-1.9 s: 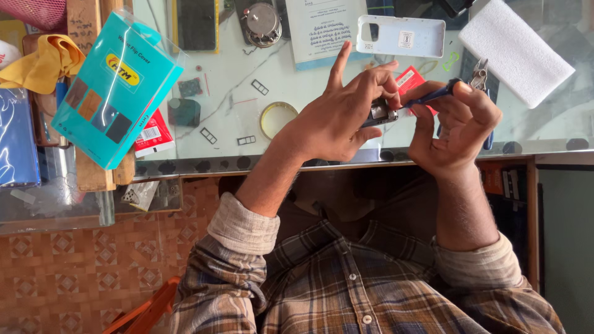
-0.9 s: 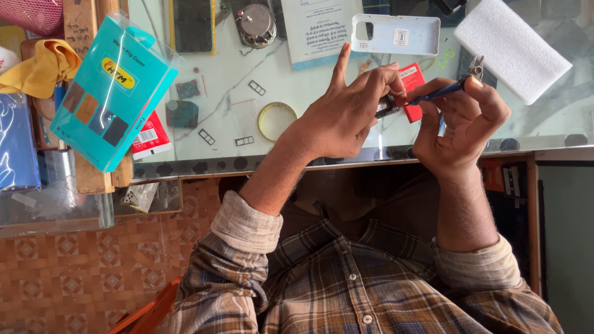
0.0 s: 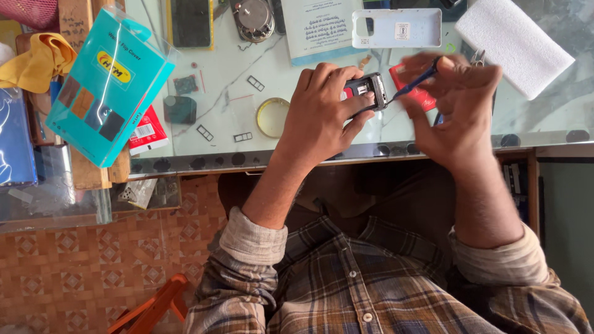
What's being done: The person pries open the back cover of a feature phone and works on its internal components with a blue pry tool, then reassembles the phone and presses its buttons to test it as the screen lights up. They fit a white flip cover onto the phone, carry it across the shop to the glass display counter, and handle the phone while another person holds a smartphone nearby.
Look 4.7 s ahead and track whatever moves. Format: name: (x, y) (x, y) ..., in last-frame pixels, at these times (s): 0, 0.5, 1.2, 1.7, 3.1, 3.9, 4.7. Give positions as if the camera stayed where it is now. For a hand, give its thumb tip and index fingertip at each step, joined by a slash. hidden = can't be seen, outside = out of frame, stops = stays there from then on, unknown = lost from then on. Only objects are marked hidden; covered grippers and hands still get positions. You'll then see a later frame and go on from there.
black feature phone: (355, 94) (354, 93) (354, 93) (354, 93) (347, 108) stops
blue screwdriver tool: (415, 82) (409, 81) (412, 83) (415, 81) hidden (441, 53) (457, 74)
round metal speaker magnet: (253, 18) (253, 18) (253, 18) (253, 18) (253, 18) (253, 18) (233, 21)
white smartphone back cover: (396, 28) (396, 28) (396, 28) (396, 28) (460, 9) (388, 27) (388, 27)
left hand: (370, 116)/(368, 100) (369, 113)/(366, 100) (370, 114)/(366, 99) (369, 112)/(367, 98) (278, 82)/(281, 73) (267, 37)/outside (246, 30)/(216, 8)
right hand: (401, 104)/(441, 76) (392, 104)/(438, 76) (397, 89)/(440, 67) (393, 86)/(439, 75) outside (438, 52)/(429, 45) (427, 83)/(447, 66)

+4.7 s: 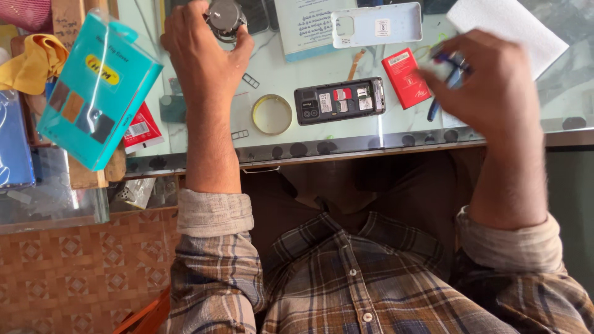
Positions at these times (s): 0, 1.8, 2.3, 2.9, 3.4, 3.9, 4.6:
blue screwdriver tool: (452, 65) hidden outside (339, 43) (338, 45) (333, 41) (319, 54)
round metal speaker magnet: (226, 18) (224, 14) (283, 31) (294, 41) (295, 40) (297, 44) (294, 48)
left hand: (240, 28)/(209, 7) (237, 31)/outside (293, 53)/outside (301, 60)/(292, 8) (309, 67)/(288, 3) (311, 76)/(291, 35) (289, 47)/(291, 35)

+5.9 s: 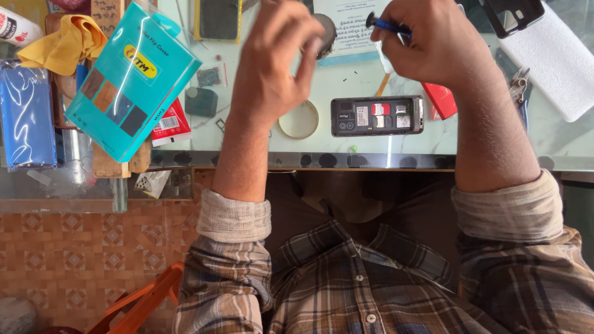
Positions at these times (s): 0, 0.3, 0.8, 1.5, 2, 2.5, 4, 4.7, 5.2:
blue screwdriver tool: (392, 26) (399, 11) (414, 11) (449, 76) (407, 186) (410, 188) (353, 126) (355, 117) (352, 115)
left hand: (315, 43)/(311, 34) (352, 74)/(347, 71) (353, 63)/(348, 64) (342, 142)/(315, 117) (361, 171)/(331, 151) (363, 170)/(337, 155) (327, 140)/(311, 120) (327, 137)/(312, 118) (328, 136)/(312, 114)
right hand: (390, 37)/(382, 33) (407, 22)/(391, 20) (404, 11)/(401, 19) (436, 86)/(485, 48) (460, 202)/(399, 176) (458, 201)/(404, 169) (354, 132)/(360, 122) (352, 125)/(361, 112) (352, 122)/(360, 108)

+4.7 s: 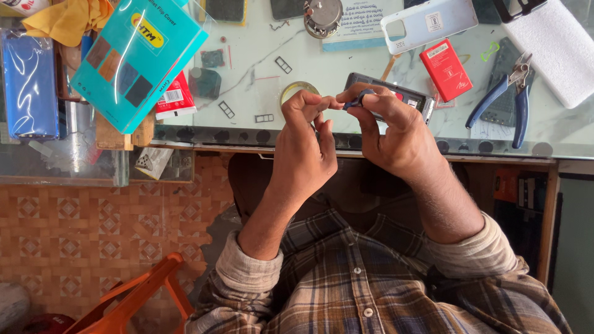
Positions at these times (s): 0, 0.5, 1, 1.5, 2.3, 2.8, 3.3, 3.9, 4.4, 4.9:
black feature phone: (391, 95) (390, 94) (379, 99) (384, 99) (384, 102) (381, 101) (381, 98) (353, 102) stops
blue screwdriver tool: (357, 100) (355, 98) (359, 83) (369, 82) (374, 87) (368, 89) (378, 86) (470, 69) stops
left hand: (329, 122)/(315, 101) (330, 121)/(315, 98) (358, 120)/(350, 56) (362, 120)/(361, 63) (358, 119)/(348, 58) (364, 121)/(356, 67) (362, 116)/(331, 61) (323, 78)/(320, 66) (332, 48)/(335, 55) (338, 84)/(326, 77)
right hand: (355, 110)/(364, 94) (354, 107)/(364, 89) (352, 94)/(374, 71) (350, 98)/(389, 71) (353, 91)/(392, 70) (354, 101)/(384, 77) (358, 95)/(404, 65) (450, 79)/(533, 61) (448, 77)/(530, 56) (451, 80)/(535, 63)

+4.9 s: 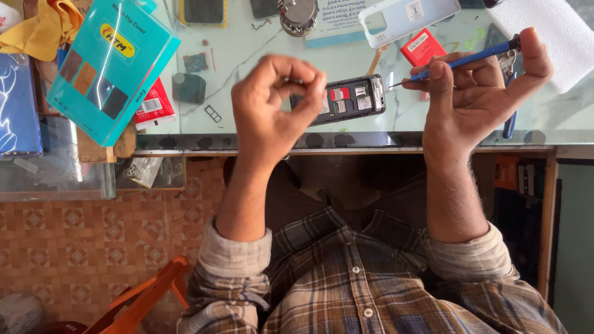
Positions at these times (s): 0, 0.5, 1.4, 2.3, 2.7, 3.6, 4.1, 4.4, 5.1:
blue screwdriver tool: (459, 61) (457, 77) (395, 170) (399, 143) (373, 106) (370, 106) (365, 106) (358, 110) (363, 108)
left hand: (323, 81)/(310, 75) (328, 130)/(327, 125) (349, 159)/(327, 146) (341, 139)/(323, 127) (331, 133)/(320, 107) (329, 135)/(320, 113) (335, 129)/(325, 103) (340, 127)/(326, 111) (338, 127)/(327, 112)
right hand: (441, 69)/(526, 47) (430, 86)/(518, 62) (370, 168)/(424, 172) (377, 136)/(421, 135) (372, 117)/(409, 92) (366, 121)/(402, 96) (358, 120)/(387, 90) (352, 124)/(381, 95) (339, 128)/(385, 98)

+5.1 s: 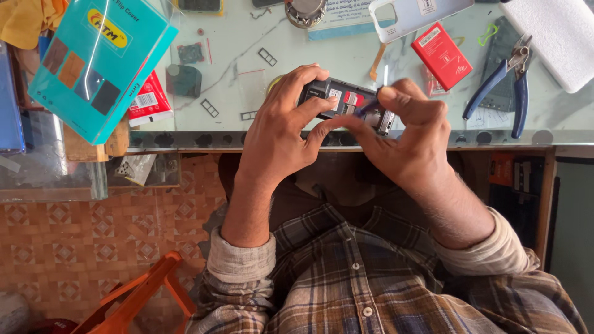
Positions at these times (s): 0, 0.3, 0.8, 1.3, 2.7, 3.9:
black feature phone: (348, 103) (347, 104) (347, 102) (346, 102) (346, 100) (292, 108)
blue screwdriver tool: (368, 106) (367, 105) (368, 107) (363, 108) (401, 87) (483, 7)
left hand: (340, 124)/(329, 108) (339, 124)/(328, 108) (344, 124)/(329, 108) (337, 122)/(328, 108) (340, 122)/(329, 101) (271, 105)/(263, 58)
right hand: (342, 125)/(393, 96) (345, 126)/(390, 97) (359, 114)/(394, 87) (348, 123)/(388, 102) (380, 94)/(441, 75) (420, 70)/(444, 48)

